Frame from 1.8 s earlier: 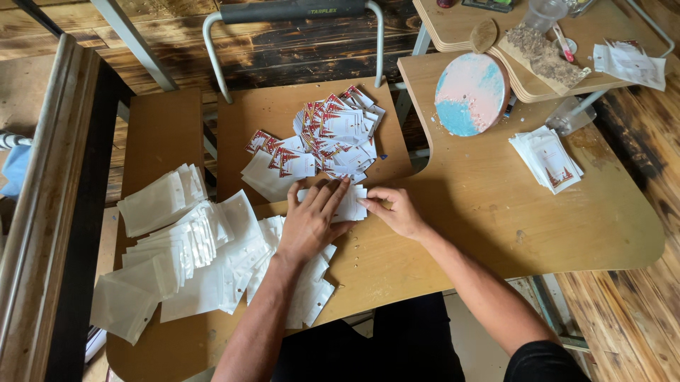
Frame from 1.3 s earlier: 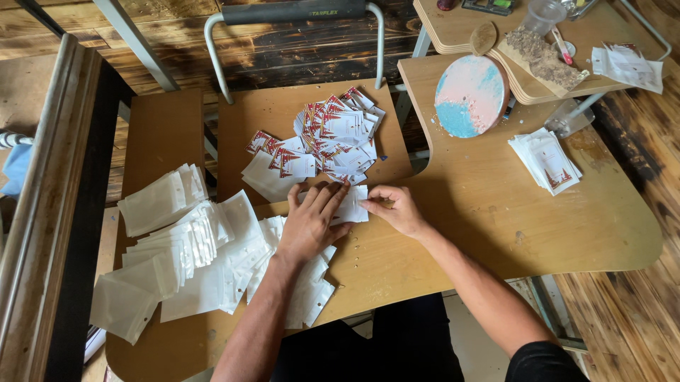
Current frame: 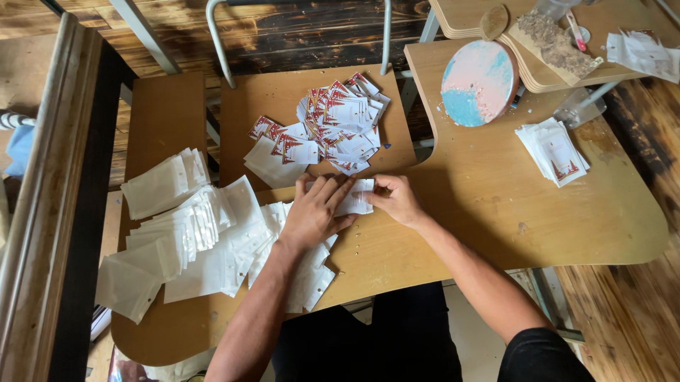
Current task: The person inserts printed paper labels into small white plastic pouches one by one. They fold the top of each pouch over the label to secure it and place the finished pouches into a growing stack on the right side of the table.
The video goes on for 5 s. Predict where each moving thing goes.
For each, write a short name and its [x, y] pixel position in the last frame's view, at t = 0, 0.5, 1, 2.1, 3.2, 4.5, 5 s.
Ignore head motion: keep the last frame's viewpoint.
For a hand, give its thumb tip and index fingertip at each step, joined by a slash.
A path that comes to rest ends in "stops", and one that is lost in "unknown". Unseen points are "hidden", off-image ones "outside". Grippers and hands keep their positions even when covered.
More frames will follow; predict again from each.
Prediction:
white plastic pouch: [346, 197] [348, 201] [352, 203] [356, 192] [351, 202] [351, 187] [400, 169]
left hand: [355, 216]/[353, 178] [357, 218]/[354, 185] [361, 222]/[359, 188] [338, 186]/[332, 160] [336, 180]/[338, 184] [319, 172]/[331, 167] [326, 191]/[336, 164]
right hand: [359, 197]/[369, 199] [360, 200]/[372, 199] [361, 200]/[371, 198] [379, 176]/[374, 180] [354, 178]/[350, 182] [365, 185]/[373, 202] [422, 180]/[428, 191]

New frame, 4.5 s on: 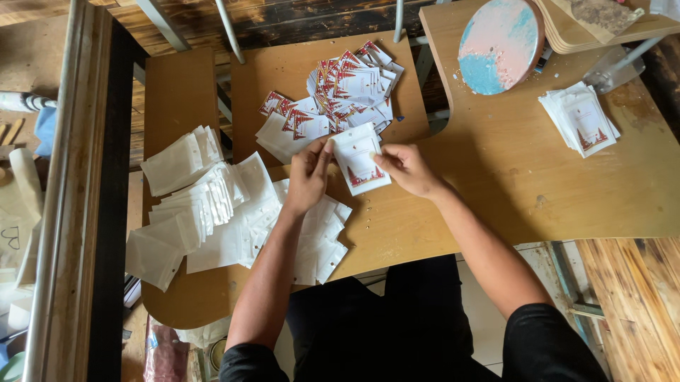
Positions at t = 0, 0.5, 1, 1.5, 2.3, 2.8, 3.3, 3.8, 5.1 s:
white plastic pouch: [360, 159] [410, 140] [588, 112] [589, 117] [585, 122] stops
white plastic pouch: [283, 139] [283, 139] [283, 139] [283, 139] [283, 139] [283, 139] [291, 144] [283, 135] [360, 140]
left hand: [328, 144]/[340, 139] [335, 163]/[344, 136] [346, 160]/[350, 147] [344, 160]/[349, 149] [295, 155]/[290, 139] [275, 141]/[271, 134] [288, 145]/[264, 124] [275, 104]/[272, 107] [366, 168]/[357, 160]
right hand: [375, 157]/[383, 174] [433, 151]/[440, 162] [624, 117]/[618, 118] [615, 122]/[624, 121] [374, 186]/[391, 185] [371, 184]/[389, 184] [371, 181]/[389, 183] [370, 181]/[388, 183] [373, 137]/[381, 154]

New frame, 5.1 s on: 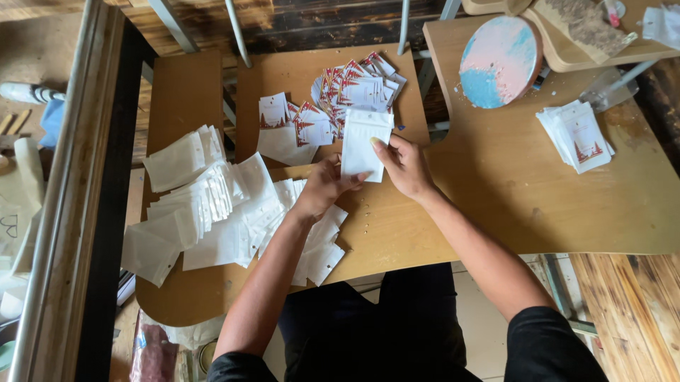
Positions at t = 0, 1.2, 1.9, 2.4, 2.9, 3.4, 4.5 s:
white plastic pouch: [364, 145] [354, 176] [351, 158] [349, 166] [342, 163] [338, 157] [337, 155]
left hand: [368, 174]/[360, 166] [345, 160]/[353, 154] [370, 185]/[348, 133] [365, 189]/[365, 146] [355, 180]/[358, 155] [359, 173]/[354, 149] [357, 173]/[355, 149]
right hand: [377, 144]/[383, 161] [375, 161]/[375, 153] [372, 163]/[376, 159] [361, 173]/[367, 169] [361, 181]/[360, 165] [373, 156]/[368, 139] [354, 103]/[362, 73]

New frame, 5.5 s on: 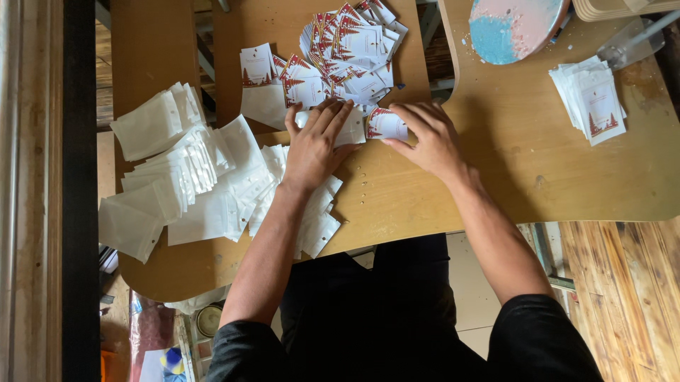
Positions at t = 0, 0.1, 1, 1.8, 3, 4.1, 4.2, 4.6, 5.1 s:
white plastic pouch: [334, 125] [334, 124] [332, 127] [340, 133] [339, 130] [343, 132] [345, 133] [354, 134] [358, 138]
paper label with red trees: [387, 124] [385, 125] [375, 130] [363, 136] [363, 131] [354, 133] [355, 135] hidden hidden
left hand: [358, 146]/[350, 102] [358, 146]/[350, 102] [360, 148]/[351, 104] [361, 155]/[358, 120] [357, 150]/[353, 109] [365, 156]/[363, 114] [365, 156]/[363, 116] [365, 158]/[370, 109] [367, 161]/[371, 119]
right hand: [387, 139]/[389, 107] [387, 138]/[386, 111] [377, 139]/[378, 119] [369, 147]/[369, 122] [381, 133]/[384, 124] [373, 140]/[375, 132] [374, 140]/[377, 132] [380, 131]/[383, 138] [378, 141]/[388, 145]

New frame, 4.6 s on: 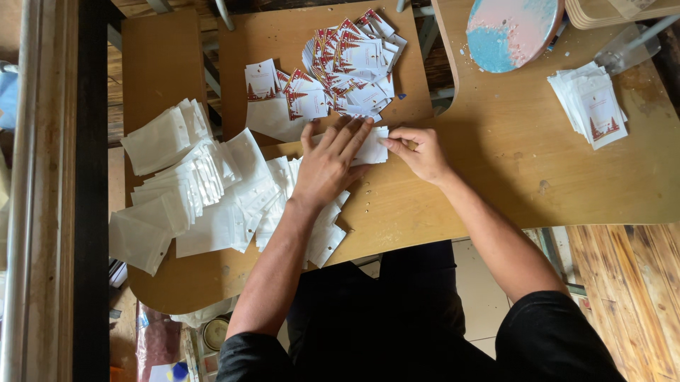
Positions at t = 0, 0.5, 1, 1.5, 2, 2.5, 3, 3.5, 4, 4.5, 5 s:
white plastic pouch: [356, 145] [361, 149] [368, 154] [372, 160] [369, 130] [364, 131] [366, 142] [369, 152] [368, 153] [372, 152] [366, 137]
paper label with red trees: hidden hidden hidden hidden [367, 139] [367, 140] [369, 150] [371, 158] [370, 161] [376, 158] [372, 145]
left hand: [368, 168]/[371, 121] [369, 171]/[372, 130] [374, 174]/[379, 135] [375, 178]/[382, 141] [346, 144]/[344, 105] [349, 121]/[354, 108] [353, 121]/[356, 126] [361, 126]/[362, 134] [354, 122]/[360, 141] [353, 126]/[364, 135] [345, 125]/[353, 103]
right hand: [382, 142]/[385, 148] [380, 151]/[390, 155] [374, 157]/[387, 154] [376, 160]/[385, 154] [379, 150]/[379, 149] [380, 136]/[384, 142] [373, 125]/[379, 134] [371, 120]/[373, 132] [385, 118]/[385, 142] [395, 117]/[397, 143] [381, 135]/[386, 148]

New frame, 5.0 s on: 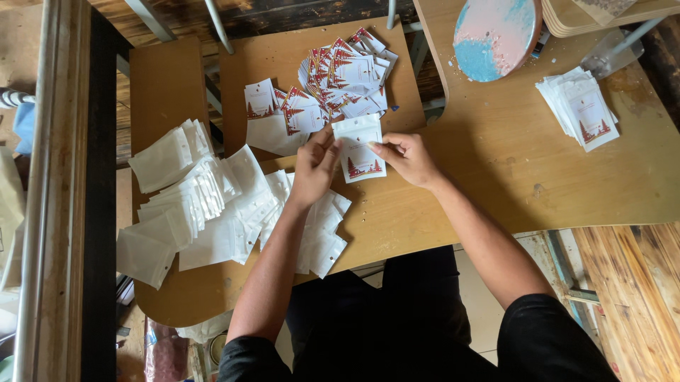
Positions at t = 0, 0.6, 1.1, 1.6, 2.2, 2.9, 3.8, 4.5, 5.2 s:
white plastic pouch: [360, 149] [369, 145] [498, 116] [578, 117] [574, 113] [587, 118] stops
paper label with red trees: [362, 156] [372, 151] [518, 120] [603, 118] [600, 116] [599, 126] hidden hidden hidden
white plastic pouch: [274, 136] [274, 136] [274, 136] [274, 136] [274, 136] [274, 136] [274, 136] [286, 139] [286, 125]
left hand: [337, 137]/[345, 117] [333, 151]/[340, 115] [354, 156]/[362, 139] [356, 156]/[364, 138] [353, 152]/[363, 137] [334, 147]/[341, 136] [276, 147]/[274, 119] [280, 146]/[283, 113] [287, 115]/[286, 103]
right hand: [373, 146]/[379, 159] [388, 146]/[388, 145] [536, 106]/[533, 102] [620, 100]/[617, 99] [627, 105]/[625, 100] [371, 170]/[379, 167] [364, 169]/[371, 169] stops

